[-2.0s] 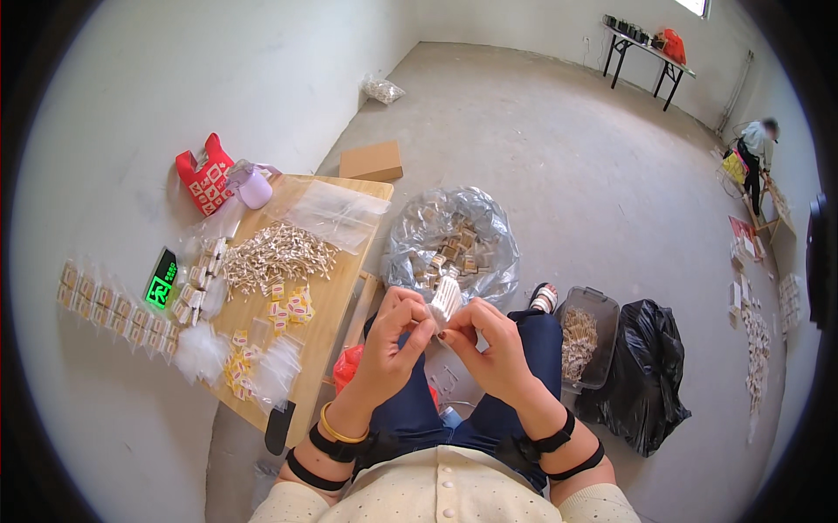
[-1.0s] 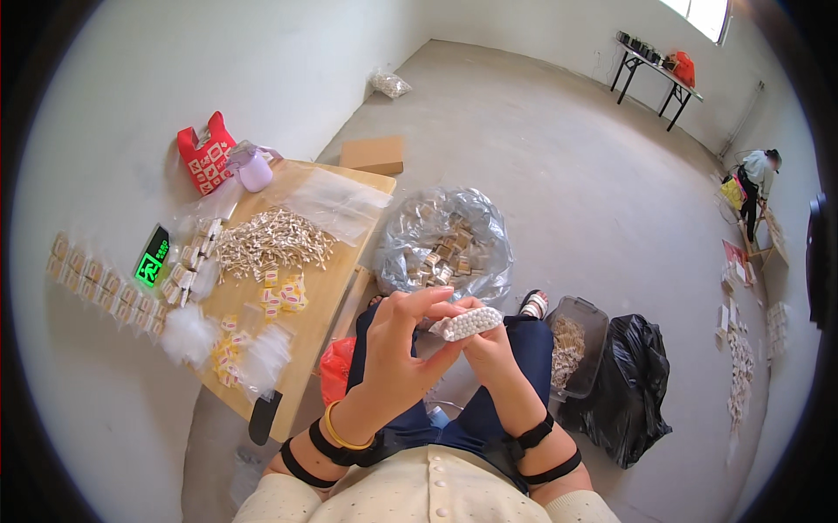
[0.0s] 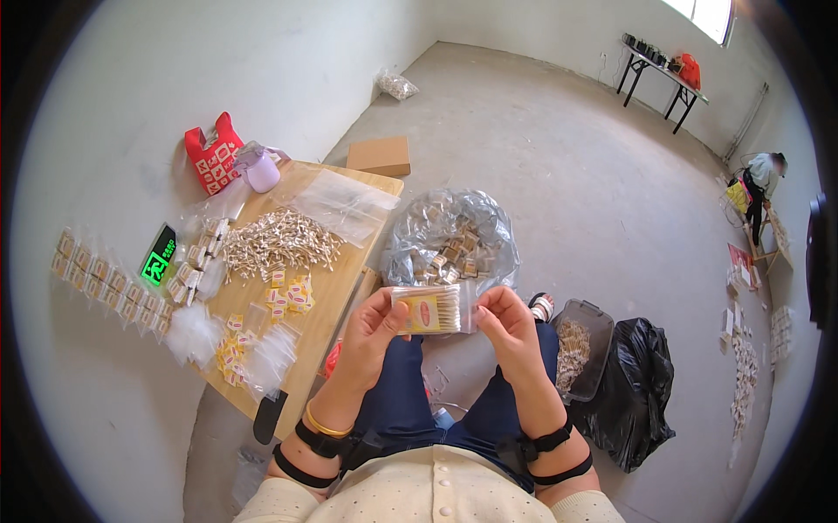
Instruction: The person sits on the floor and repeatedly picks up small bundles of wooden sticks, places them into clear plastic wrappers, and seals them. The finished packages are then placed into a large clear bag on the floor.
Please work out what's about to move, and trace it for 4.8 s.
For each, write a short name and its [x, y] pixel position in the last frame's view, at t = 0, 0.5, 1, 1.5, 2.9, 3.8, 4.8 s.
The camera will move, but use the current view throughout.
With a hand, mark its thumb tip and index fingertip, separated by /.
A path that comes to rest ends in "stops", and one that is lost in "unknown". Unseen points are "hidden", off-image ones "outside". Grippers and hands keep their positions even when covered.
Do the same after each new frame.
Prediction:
bundle of cotton swabs: [432, 311] [426, 313] [427, 312] [418, 305] [403, 301] [424, 298] [527, 300]
clear wrapper with yellow label: [433, 311] [425, 313] [425, 312] [416, 305] [400, 302] [387, 303] [243, 326]
left hand: [404, 306]/[412, 298] [390, 290]/[409, 314] [399, 291]/[397, 311] [391, 278]/[392, 292] [376, 279]/[372, 289] [375, 297]/[373, 304] [231, 322]/[238, 324]
right hand: [482, 305]/[479, 305] [458, 282]/[451, 285] [454, 282]/[448, 287] [445, 281]/[439, 286] [434, 274]/[420, 287] [448, 267]/[436, 281] [549, 283]/[535, 293]

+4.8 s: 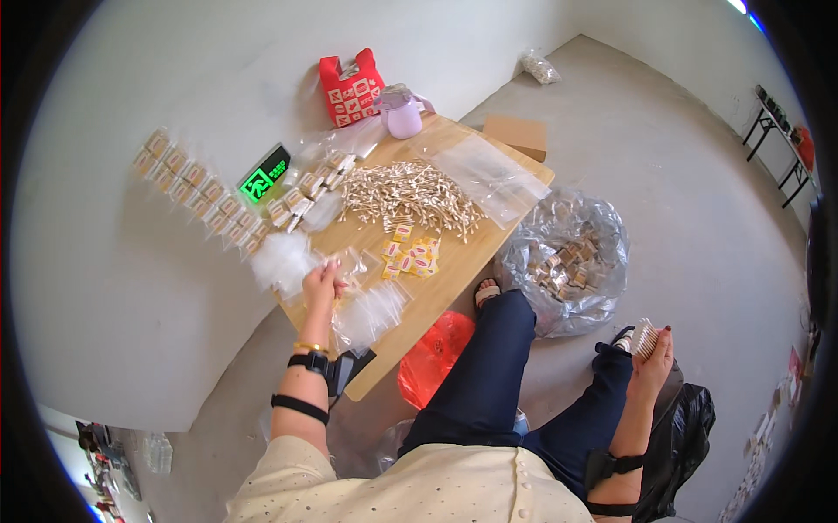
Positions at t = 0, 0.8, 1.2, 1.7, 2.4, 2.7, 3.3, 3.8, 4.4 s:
bundle of cotton swabs: [646, 340] [656, 341] [704, 382] hidden hidden hidden hidden hidden hidden
clear wrapper with yellow label: [347, 271] [377, 307] hidden hidden hidden hidden hidden hidden hidden
left hand: [336, 264]/[342, 267] [398, 327]/[367, 298] [379, 325]/[363, 296] [402, 298]/[383, 266] [524, 311]/[529, 290] [525, 295]/[529, 289] [525, 284]/[530, 280] stops
right hand: [669, 331]/[654, 336] [674, 333]/[661, 338] [726, 379]/[713, 379] [657, 428]/[643, 436] [585, 286]/[583, 290] [579, 293]/[580, 297] [578, 259]/[591, 243] [564, 274]/[571, 276] [543, 302]/[551, 286]

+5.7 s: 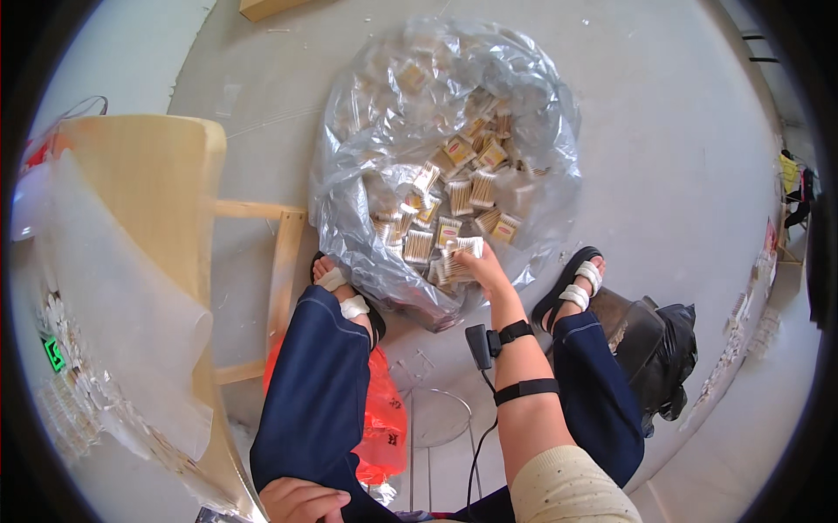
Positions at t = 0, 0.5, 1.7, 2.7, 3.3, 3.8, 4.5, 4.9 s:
bundle of cotton swabs: hidden hidden [192, 431] outside hidden hidden hidden hidden
small clear plastic wrapper: hidden hidden [192, 431] outside hidden hidden hidden hidden
cotton swab pack with yellow label: [461, 258] [428, 243] [184, 472] [190, 488] stops
left hand: [336, 503]/[342, 499] [334, 501]/[340, 497] [245, 490]/[215, 469] outside unknown
right hand: [454, 255]/[460, 241] [425, 245]/[441, 232] [174, 434]/[174, 403] outside unknown

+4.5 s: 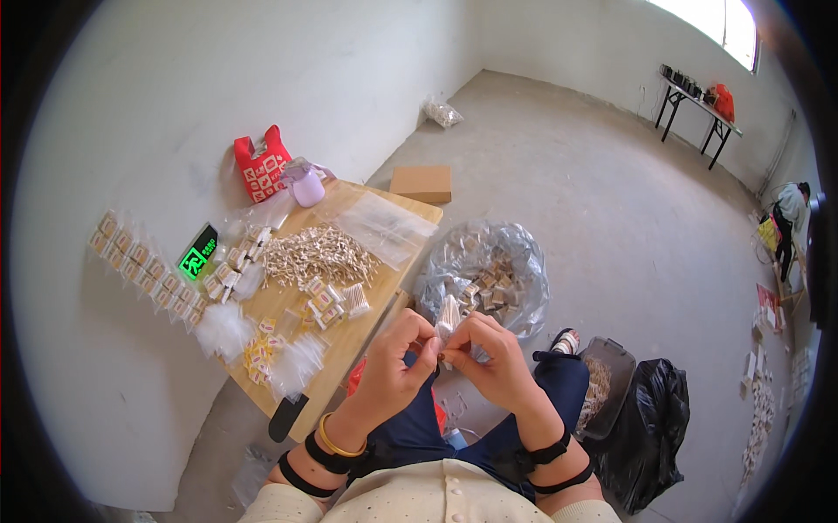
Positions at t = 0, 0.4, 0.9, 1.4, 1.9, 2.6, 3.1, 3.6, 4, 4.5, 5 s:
bundle of cotton swabs: [448, 318] [439, 330] [435, 330] [441, 332] [447, 322] [467, 314] [522, 315] [628, 373] hidden hidden hidden
small clear plastic wrapper: [446, 323] [445, 329] [435, 329] [435, 332] [437, 321] [434, 317] [438, 308] [456, 324] [463, 331] [391, 333] [331, 341]
left hand: [436, 342]/[432, 343] [413, 334]/[408, 315] [407, 315]/[428, 315] [414, 310]/[441, 314] [422, 299]/[432, 294] [416, 299]/[425, 303] [425, 306]/[423, 310] [443, 317]/[438, 326] [440, 325]/[438, 329] [390, 328]/[390, 332] [335, 345]/[342, 346]
right hand: [448, 355]/[458, 348] [483, 330]/[483, 330] [485, 319]/[479, 321] [475, 302]/[466, 302] [478, 296]/[464, 307] [507, 284]/[483, 298] [558, 294]/[537, 305] [653, 383]/[650, 387] [523, 347]/[518, 344] [421, 338]/[417, 330] [353, 343]/[358, 343]

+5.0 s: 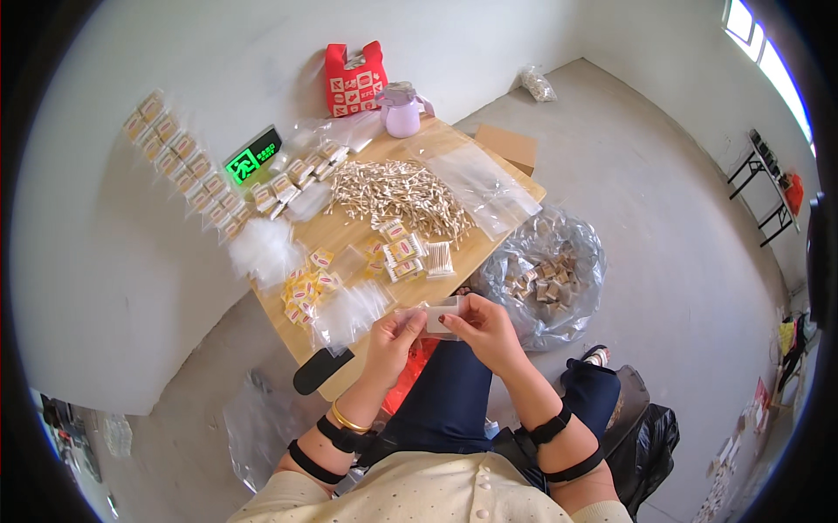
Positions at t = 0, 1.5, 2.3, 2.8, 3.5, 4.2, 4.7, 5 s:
small clear plastic wrapper: [437, 318] [341, 293] [341, 293] hidden hidden hidden hidden hidden
bundle of cotton swabs: [403, 248] [403, 248] [403, 248] [409, 265] [524, 309] [588, 348] [590, 350] [608, 349]
clear wrapper with yellow label: [403, 248] [403, 248] [403, 248] [409, 265] [526, 312] [590, 349] [588, 350] [607, 348]
left hand: [424, 316]/[429, 316] [330, 321]/[315, 301] [377, 332]/[353, 301] [409, 295]/[380, 264] [501, 313]/[489, 292] [572, 351]/[562, 340] [581, 323]/[573, 334] [610, 328]/[606, 314]
right hand: [446, 318]/[450, 319] [421, 281]/[424, 279] [424, 242]/[432, 227] [432, 257]/[429, 247] [536, 325]/[534, 325] [606, 356]/[602, 355] [630, 344]/[621, 337] [639, 337]/[622, 335]

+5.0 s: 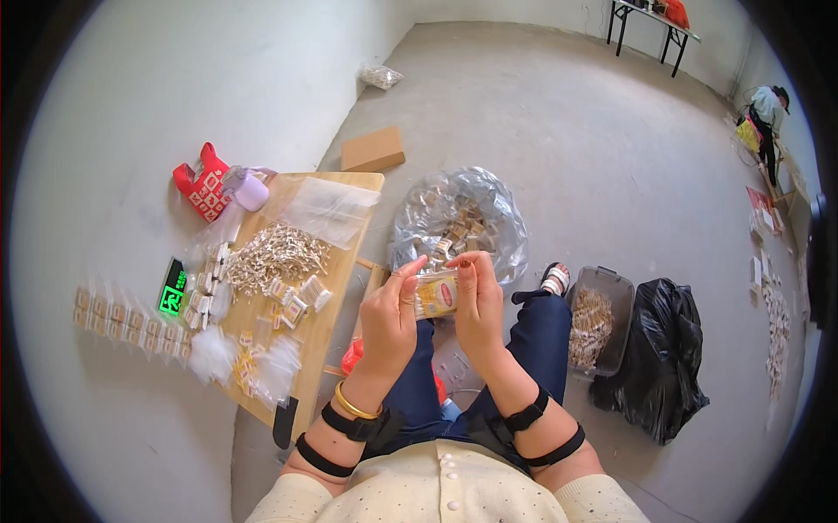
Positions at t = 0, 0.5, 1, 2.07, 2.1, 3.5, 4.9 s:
bundle of cotton swabs: [437, 294] [442, 291] [428, 291] [306, 326] [305, 328] [326, 322] [632, 290]
clear wrapper with yellow label: [435, 294] [437, 293] [417, 294] [301, 331] [299, 333] [251, 345] hidden
left hand: [413, 276]/[419, 262] [406, 272]/[413, 275] [385, 276]/[382, 299] [268, 326]/[282, 335] [262, 330]/[276, 338] [231, 337]/[234, 344] [317, 323]/[299, 302]
right hand: [467, 262]/[457, 269] [477, 257]/[455, 270] [461, 252]/[437, 267] [320, 291]/[320, 308] [316, 295]/[317, 311] [325, 296]/[332, 307] [653, 286]/[642, 292]

